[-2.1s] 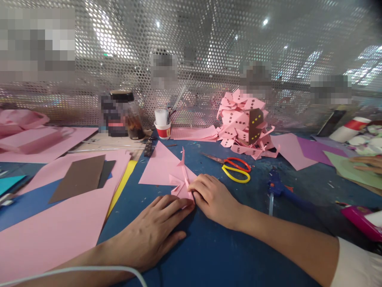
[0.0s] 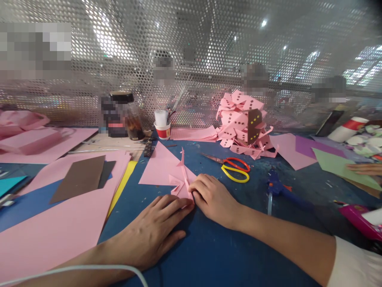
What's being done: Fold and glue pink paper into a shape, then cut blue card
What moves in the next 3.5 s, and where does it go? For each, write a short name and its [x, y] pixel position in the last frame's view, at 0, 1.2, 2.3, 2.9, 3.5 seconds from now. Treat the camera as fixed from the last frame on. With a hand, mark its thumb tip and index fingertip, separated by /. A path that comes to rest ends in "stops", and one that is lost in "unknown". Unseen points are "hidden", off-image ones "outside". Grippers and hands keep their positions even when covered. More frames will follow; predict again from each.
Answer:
left hand: [185, 231]/[199, 206] [184, 233]/[199, 209] [183, 231]/[198, 208] [180, 222]/[195, 209] [172, 201]/[176, 200]
right hand: [194, 192]/[190, 193] [196, 189]/[189, 188] [193, 194]/[187, 188] [196, 188]/[186, 187] [194, 197]/[189, 184]

